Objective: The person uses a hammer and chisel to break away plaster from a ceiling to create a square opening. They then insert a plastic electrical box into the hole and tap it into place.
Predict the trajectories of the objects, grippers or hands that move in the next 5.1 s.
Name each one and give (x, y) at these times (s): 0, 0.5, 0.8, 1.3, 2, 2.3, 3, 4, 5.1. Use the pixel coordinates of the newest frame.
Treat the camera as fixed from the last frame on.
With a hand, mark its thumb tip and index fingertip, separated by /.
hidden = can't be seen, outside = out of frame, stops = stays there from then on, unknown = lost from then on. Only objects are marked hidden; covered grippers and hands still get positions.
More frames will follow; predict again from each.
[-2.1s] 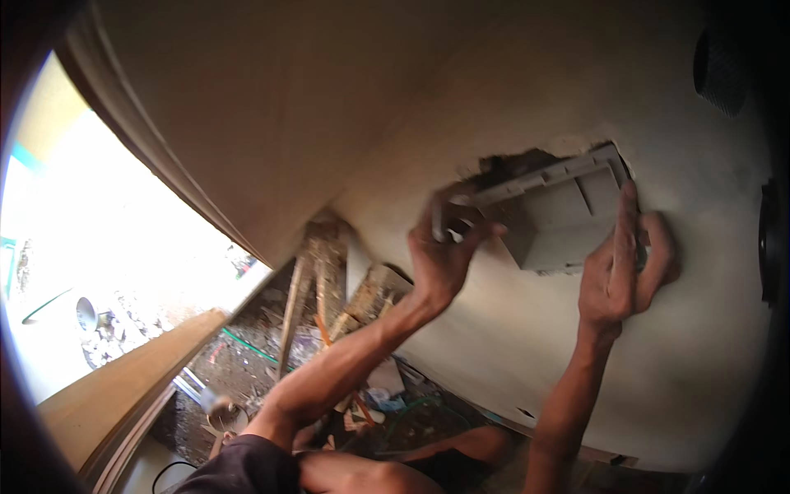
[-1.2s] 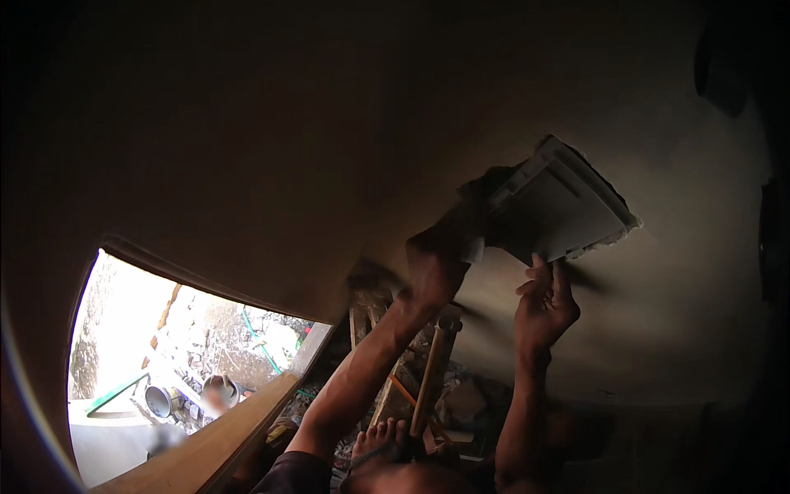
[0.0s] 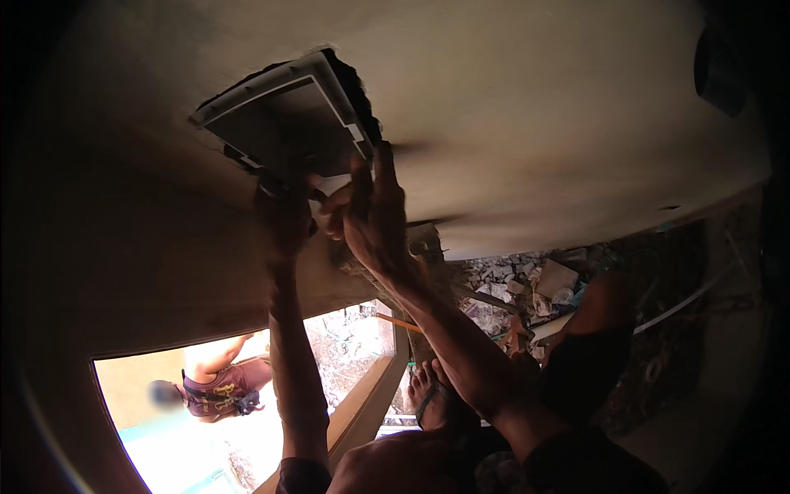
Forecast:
grey plastic electrical box: (294, 123) (313, 147) (321, 149) (323, 148) (340, 184) (344, 192) (345, 151) stops
ball-peen hammer with wooden handle: (426, 253) (426, 253) (426, 253) (426, 253) (426, 253) (426, 253) (426, 253) (429, 251) (363, 241)
steel chisel: (274, 188) (296, 198) (305, 199) (310, 199) hidden hidden (342, 222) (336, 212) (343, 208)
left hand: (312, 181)/(306, 173) (327, 194)/(310, 175) (332, 194)/(309, 176) (327, 197)/(323, 183) (329, 193)/(308, 174) (351, 198)/(302, 166) (360, 198)/(371, 211) (364, 180)/(358, 208) (390, 200)/(369, 187)
right hand: (341, 164)/(370, 134) (393, 182)/(387, 160) (386, 189)/(382, 168) (398, 187)/(389, 161) (387, 181)/(395, 186) (390, 183)/(392, 183) (430, 203)/(436, 205) (441, 282)/(435, 257) (393, 252)/(364, 231)

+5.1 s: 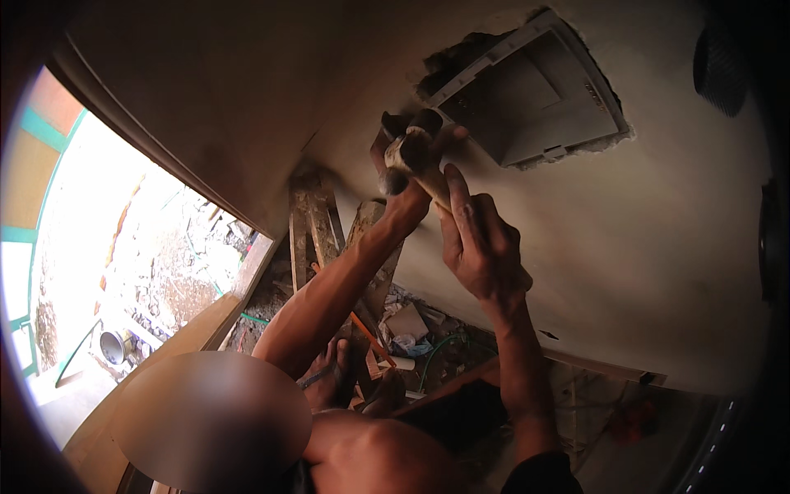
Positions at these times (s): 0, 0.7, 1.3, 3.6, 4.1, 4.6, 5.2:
grey plastic electrical box: (531, 96) (551, 99) (531, 102) (531, 110) (534, 112) (551, 118) (511, 102)
ball-peen hammer with wooden handle: (427, 175) (538, 129) (582, 185) (573, 260) (473, 279) (388, 260) (373, 259)
steel chisel: (391, 125) (409, 136) (412, 141) (400, 132) (419, 118) (427, 107) (335, 96)
left hand: (443, 159)/(442, 132) (444, 134)/(430, 94) (465, 150)/(448, 112) (454, 154)/(425, 104) (465, 146)/(447, 83) (468, 148)/(454, 71) (404, 129)/(394, 89)
right hand: (445, 210)/(455, 169) (529, 159)/(555, 126) (546, 208)/(586, 186) (535, 273)/(548, 252) (461, 299)/(457, 285) (381, 271)/(391, 256) (368, 270)/(381, 256)

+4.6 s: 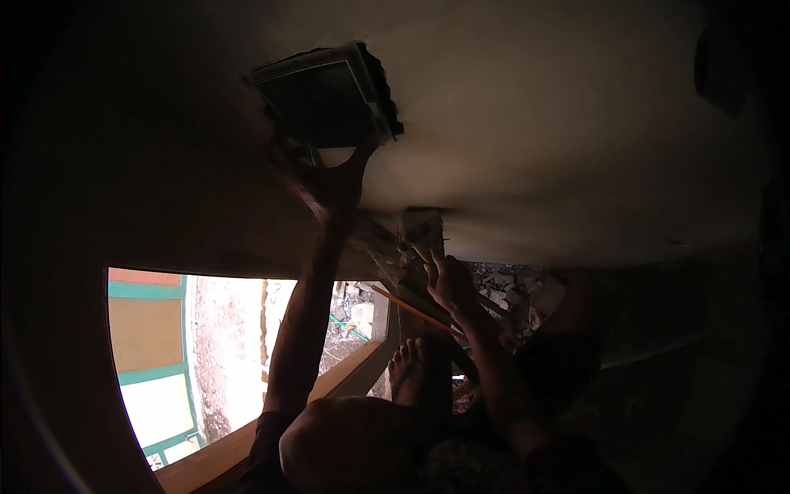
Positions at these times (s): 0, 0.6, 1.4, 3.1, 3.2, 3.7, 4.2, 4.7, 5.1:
grey plastic electrical box: (323, 99) (314, 111) (333, 108) (351, 88) (346, 92) (337, 105) (320, 110) stops
ball-peen hammer with wooden handle: (426, 253) (417, 258) (429, 261) (435, 272) stops
steel chisel: (302, 153) (259, 190) (284, 152) (296, 139) (292, 142) (287, 166) hidden hidden hidden
left hand: (370, 142)/(293, 121) (322, 167)/(295, 152) (309, 136)/(271, 124) (308, 122)/(302, 121) (307, 124)/(300, 123) (309, 141)/(301, 131) (295, 146)/(297, 143) (290, 146)/(296, 145) (294, 142)/(303, 145)
right hand: (429, 265)/(435, 247) (422, 268)/(430, 252) (424, 276)/(429, 263) (386, 107)/(393, 99) (384, 109)/(391, 100) (414, 132)/(405, 114) (384, 130)/(385, 117) (390, 129)/(391, 122) (389, 128)/(394, 124)

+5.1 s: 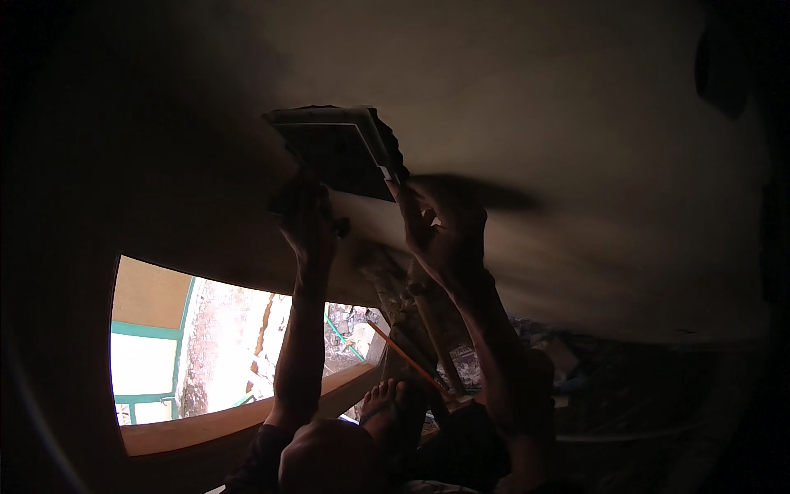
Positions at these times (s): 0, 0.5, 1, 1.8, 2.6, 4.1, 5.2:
grey plastic electrical box: (339, 151) (353, 147) (376, 138) (387, 147) (384, 146) (382, 145) (375, 153)
left hand: (311, 179)/(320, 183) (335, 197)/(324, 183) (342, 191)/(335, 172) (342, 175)/(340, 167) (336, 173)/(340, 163) (342, 173)/(339, 164) (335, 174)/(339, 167)
right hand: (402, 190)/(406, 187) (403, 183)/(407, 184) (417, 192)/(422, 185) (431, 197)/(435, 193) (433, 197)/(440, 191) (433, 197)/(436, 195) (414, 199)/(416, 180)

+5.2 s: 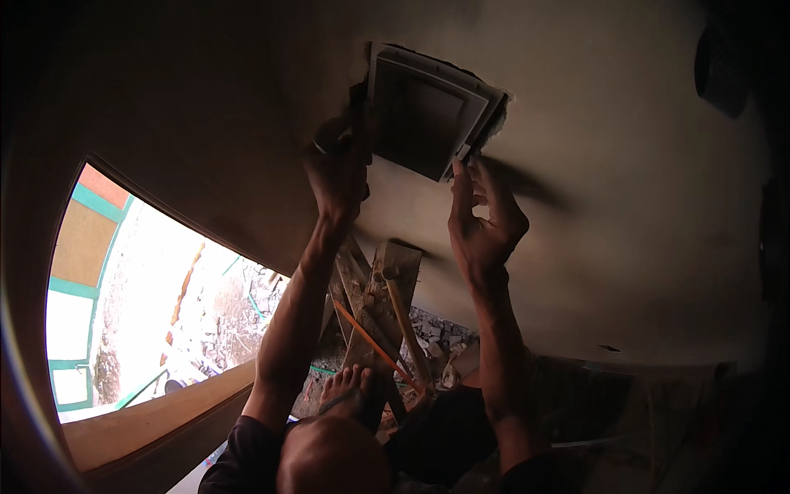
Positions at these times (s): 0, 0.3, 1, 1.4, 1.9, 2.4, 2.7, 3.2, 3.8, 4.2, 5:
grey plastic electrical box: (427, 114) (419, 112) (417, 114) (420, 115) (371, 198) (335, 286) (320, 285) (323, 285) (401, 274) (391, 276) (367, 272)
ball-peen hammer with wooden handle: (401, 311) (401, 311) (401, 311) (401, 311) (401, 311) (401, 311) (404, 297) (412, 288) (448, 317) (445, 315) (456, 318)
steel chisel: (330, 138) (345, 137) (346, 132) (352, 117) (303, 216) (288, 290) (276, 293) (282, 287) (365, 260) (349, 267) (331, 251)
left hand: (366, 123)/(366, 118) (375, 128)/(368, 120) (379, 130)/(375, 115) (376, 118)/(374, 100) (352, 215)/(345, 197) (315, 298)/(315, 287) (309, 297)/(310, 292) (311, 290)/(302, 304) (386, 271)/(375, 276) (377, 274)/(369, 275) (347, 263)/(352, 257)
right hand: (459, 173)/(471, 154) (448, 160)/(452, 157) (457, 156)/(454, 156) (458, 148)/(460, 162) (434, 242)/(436, 248) (403, 291)/(414, 297) (395, 302)/(411, 290) (414, 298)/(419, 296) (444, 323)/(443, 325) (442, 323)/(441, 323) (450, 323)/(449, 328)

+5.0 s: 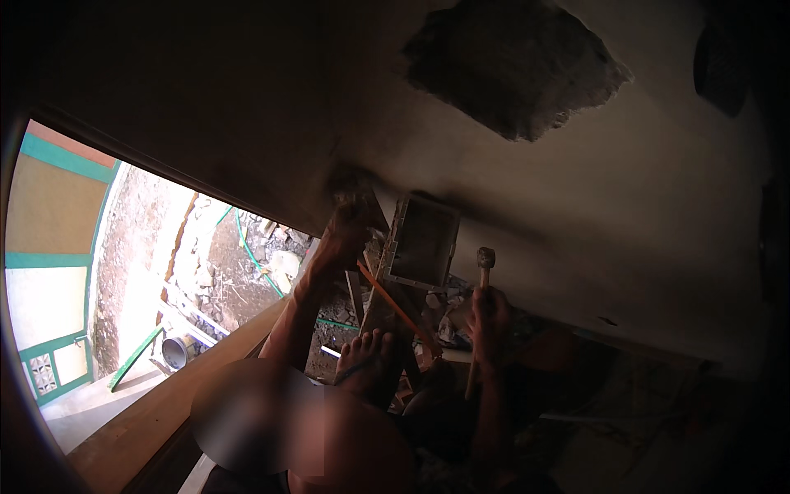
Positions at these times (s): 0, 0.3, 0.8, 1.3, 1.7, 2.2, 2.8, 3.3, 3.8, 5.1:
ball-peen hammer with wooden handle: (484, 287) (498, 288) (516, 289) (506, 288) (438, 278) (418, 263) (410, 249) (399, 290) (423, 238) (459, 235)
steel chisel: (355, 210) (391, 176) (417, 141) (424, 154) (423, 147) (428, 145) (422, 141) (423, 146) (427, 145) (444, 143)
left hand: (373, 224)/(377, 217) (391, 169)/(409, 170) (421, 132)/(446, 138) (431, 114)/(444, 135) (432, 114)/(438, 132) (434, 105)/(439, 128) (426, 101)/(435, 122) (430, 106)/(437, 128) (432, 104)/(432, 121) (435, 96)/(449, 114)
right hand: (478, 291)/(474, 295) (490, 294)/(488, 293) (516, 307)/(518, 296) (491, 306)/(519, 289) (469, 296)/(474, 269) (455, 287)/(462, 257) (442, 267)/(459, 250) (446, 285)/(457, 271) (459, 251)/(466, 236) (453, 255)/(470, 238)

